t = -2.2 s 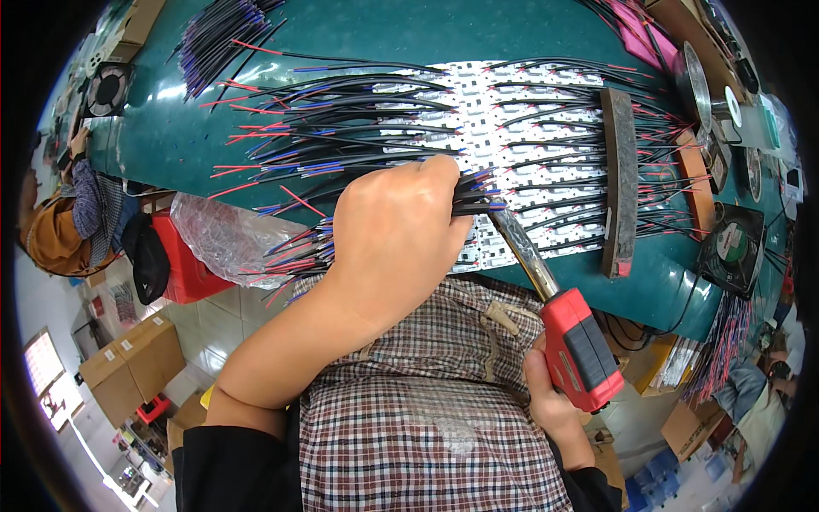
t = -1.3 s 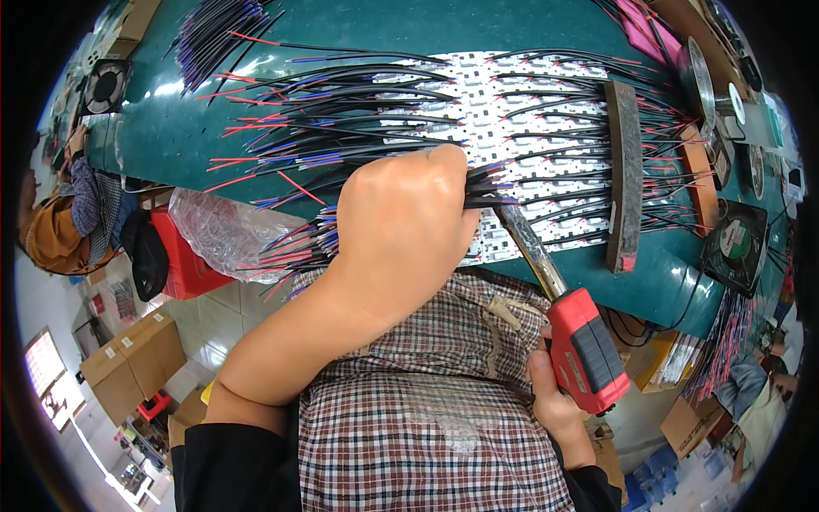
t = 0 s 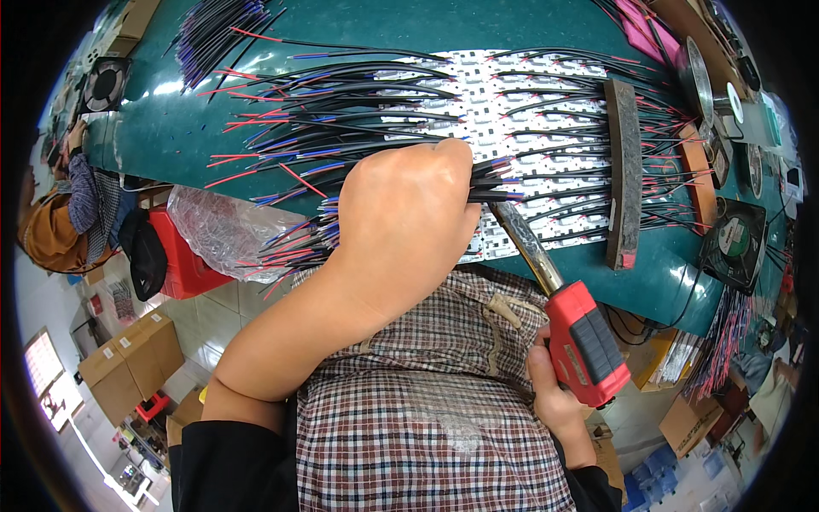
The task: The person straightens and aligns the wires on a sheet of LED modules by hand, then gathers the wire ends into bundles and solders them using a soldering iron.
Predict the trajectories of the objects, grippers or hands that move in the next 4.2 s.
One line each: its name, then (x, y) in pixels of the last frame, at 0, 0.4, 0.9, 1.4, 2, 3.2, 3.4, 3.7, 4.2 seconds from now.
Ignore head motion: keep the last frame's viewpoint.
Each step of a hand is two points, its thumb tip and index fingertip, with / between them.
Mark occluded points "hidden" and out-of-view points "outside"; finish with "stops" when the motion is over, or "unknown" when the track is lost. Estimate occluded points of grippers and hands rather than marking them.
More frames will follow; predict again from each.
red soldering gun: (577, 324) (588, 335) (595, 337) (593, 351) (571, 336) (572, 341) (586, 348) (593, 349) (592, 363)
handful of black wires with blue tips: (479, 183) (482, 185) (461, 155) (461, 200) (473, 209) (479, 206) (479, 203) (465, 184) (467, 229)
left hand: (460, 198)/(448, 178) (462, 200)/(451, 177) (452, 174)/(441, 157) (462, 198)/(453, 189) (465, 219)/(450, 204) (465, 218)/(455, 198) (464, 216)/(456, 196) (460, 207)/(451, 182) (466, 221)/(461, 210)
right hand: (521, 355)/(532, 334) (525, 358)/(537, 341) (541, 353)/(547, 356) (532, 374)/(542, 361) (519, 365)/(529, 352) (520, 369)/(529, 356) (526, 371)/(535, 359) (541, 366)/(547, 366) (532, 383)/(541, 367)

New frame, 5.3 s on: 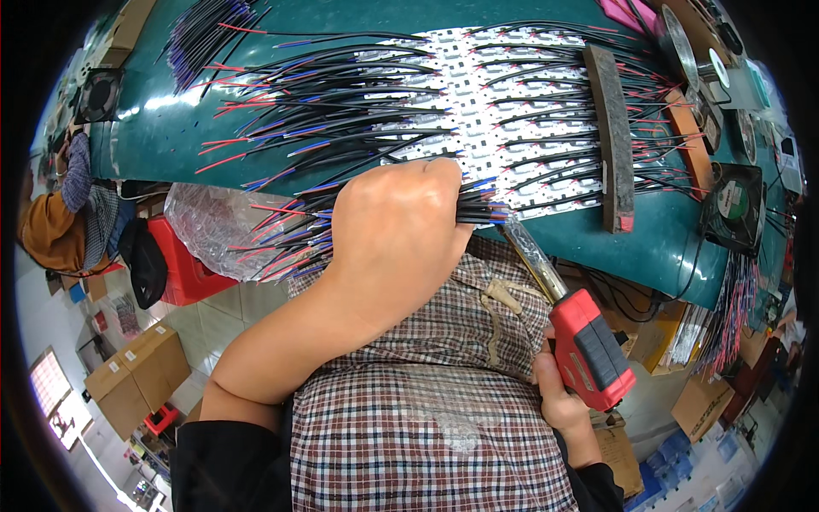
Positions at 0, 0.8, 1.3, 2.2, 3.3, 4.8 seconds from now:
red soldering gun: (581, 330) (618, 344) hidden (578, 351) (578, 342) (566, 347)
handful of black wires with blue tips: (467, 205) (478, 207) (454, 206) (464, 227) (469, 222) (475, 228)
left hand: (456, 209)/(441, 198) (465, 216)/(450, 200) (447, 222)/(446, 189) (459, 233)/(443, 224) stops
right hand: (528, 360)/(538, 342) (562, 366)/(578, 345) unknown

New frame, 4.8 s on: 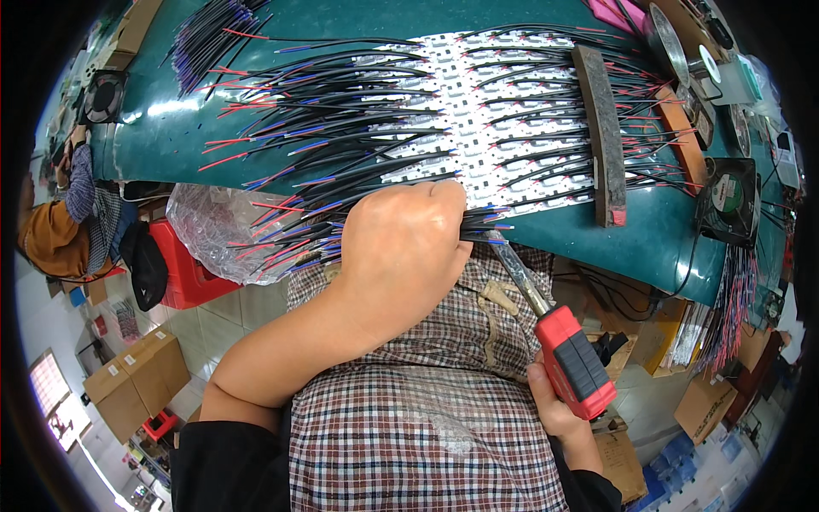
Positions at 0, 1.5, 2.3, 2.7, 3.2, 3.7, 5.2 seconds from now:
red soldering gun: (566, 346) (609, 121) (682, 231) (683, 257) (680, 211) (613, 188) (612, 166)
handful of black wires with blue tips: (471, 225) (456, 213) (497, 179) (478, 178) (481, 167) (403, 199) (472, 167)
white LED module sheet with wires: (470, 124) (468, 128) (457, 107) (459, 103) (500, 92) (493, 106) (457, 112)
dark metal weight bar: (603, 133) (597, 82) (656, 154) (683, 184) (684, 160) (630, 127) (612, 127)
left hand: (453, 231)/(444, 221) (459, 250)/(451, 151) (502, 212)/(483, 142) (482, 197)/(466, 167) (491, 187)/(483, 159) (381, 205)/(456, 217) (452, 171)/(462, 143)
right hand: (523, 373)/(533, 353) (593, 168)/(636, 136) (615, 210)/(672, 214) (629, 229)/(684, 245) (629, 204)/(684, 218) (591, 206)/(645, 199) (582, 190)/(633, 177)

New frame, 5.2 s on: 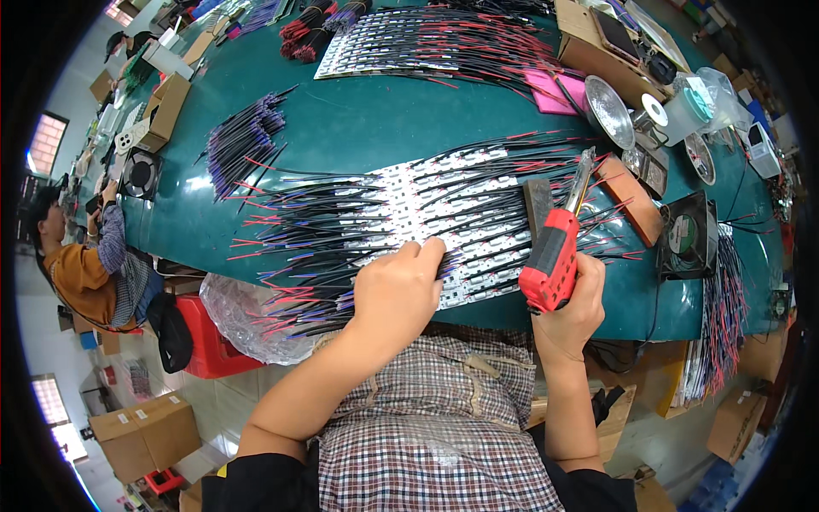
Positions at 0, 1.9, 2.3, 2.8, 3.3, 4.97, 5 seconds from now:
red soldering gun: (554, 247) (563, 256) (561, 255) (558, 255) (565, 264) (512, 262) (511, 262)
handful of black wires with blue tips: (443, 269) (451, 229) (420, 215) (440, 193) (379, 210) (394, 169) (394, 169)
white LED module sheet with wires: (429, 227) (440, 225) (440, 228) (445, 229) (429, 243) (417, 239) (417, 239)
dark metal weight bar: (540, 220) (547, 222) (545, 221) (543, 217) (549, 217) (515, 204) (515, 204)
left hand: (429, 273)/(432, 251) (439, 246)/(423, 206) (417, 228)/(388, 184) (405, 194)/(399, 168) (379, 223)/(361, 179) (393, 181)/(376, 178) (394, 181)/(376, 179)
right hand: (534, 272)/(570, 253) (548, 275)/(577, 259) (546, 275)/(575, 260) (544, 277)/(576, 258) (540, 272)/(579, 260) (473, 305)/(484, 280) (473, 304)/(482, 281)

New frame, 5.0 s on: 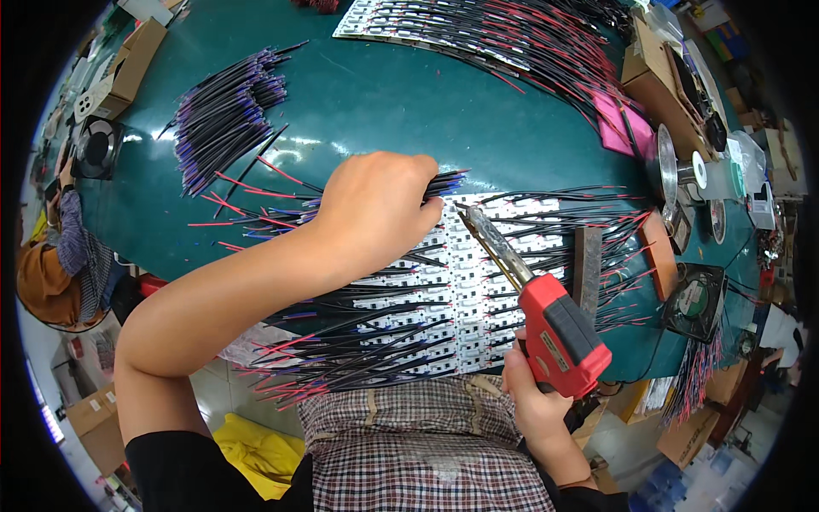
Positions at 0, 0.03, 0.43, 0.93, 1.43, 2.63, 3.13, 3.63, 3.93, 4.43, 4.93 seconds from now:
red soldering gun: (552, 317) (551, 316) (547, 308) (544, 309) (559, 311) (559, 323) (582, 323) (581, 342) (556, 339) (545, 328) (554, 330)
handful of black wires with blue tips: (436, 186) (436, 185) (441, 188) (452, 189) (457, 187) (464, 189) (444, 161) (447, 207) (448, 208) (455, 210) (462, 207)
left hand: (434, 201)/(411, 192) (434, 201)/(410, 192) (436, 204)/(412, 194) (435, 205)/(418, 192) (425, 201)/(418, 194) (432, 204)/(420, 192) (440, 182)/(424, 172) (437, 214)/(421, 203) (435, 219)/(415, 211) (435, 221)/(417, 216) (428, 218)/(414, 216)
right hand: (506, 355)/(519, 330) (505, 354)/(517, 331) (501, 344)/(508, 338) (499, 347)/(510, 330) (510, 348)/(520, 327) (508, 353)/(517, 340) (530, 352)/(537, 341) (529, 368)/(539, 351) (507, 368)/(518, 348) (501, 362)/(507, 346) (506, 362)/(515, 350)

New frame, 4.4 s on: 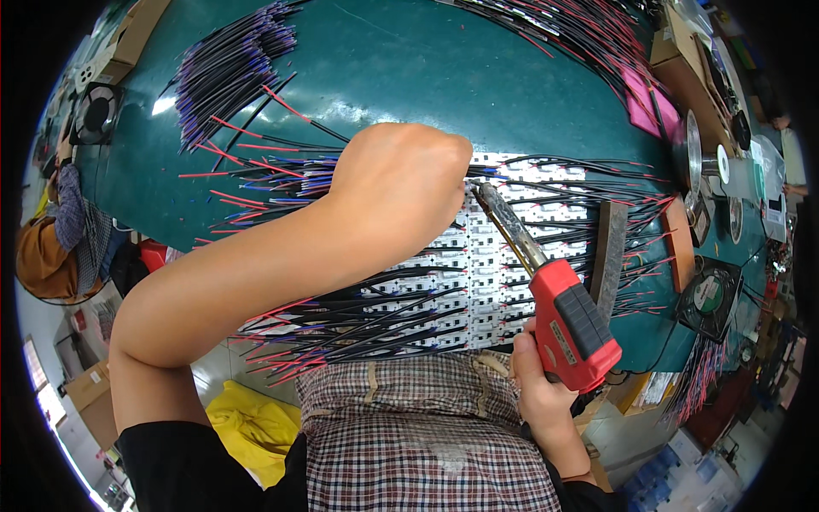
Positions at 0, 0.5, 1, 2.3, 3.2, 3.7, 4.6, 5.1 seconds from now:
red soldering gun: (563, 307) (572, 310) (566, 312) (545, 326) (556, 328) (558, 325) (558, 333) (580, 340)
handful of black wires with blue tips: (475, 170) (482, 168) (478, 160) (459, 137) (467, 193) (478, 192) (488, 195) (485, 183)
left hand: (453, 181)/(433, 175) (445, 178)/(429, 174) (453, 176)/(439, 165) (455, 148)/(454, 131) (449, 204)/(436, 195) (450, 200)/(438, 192) (450, 199)/(439, 193) (457, 199)/(446, 189)
right hand: (513, 340)/(522, 323) (519, 341)/(529, 328) (516, 343)/(529, 323) (501, 350)/(517, 339) (506, 360)/(513, 348) (505, 361)/(510, 343) (508, 362)/(511, 349) (525, 362)/(536, 357)

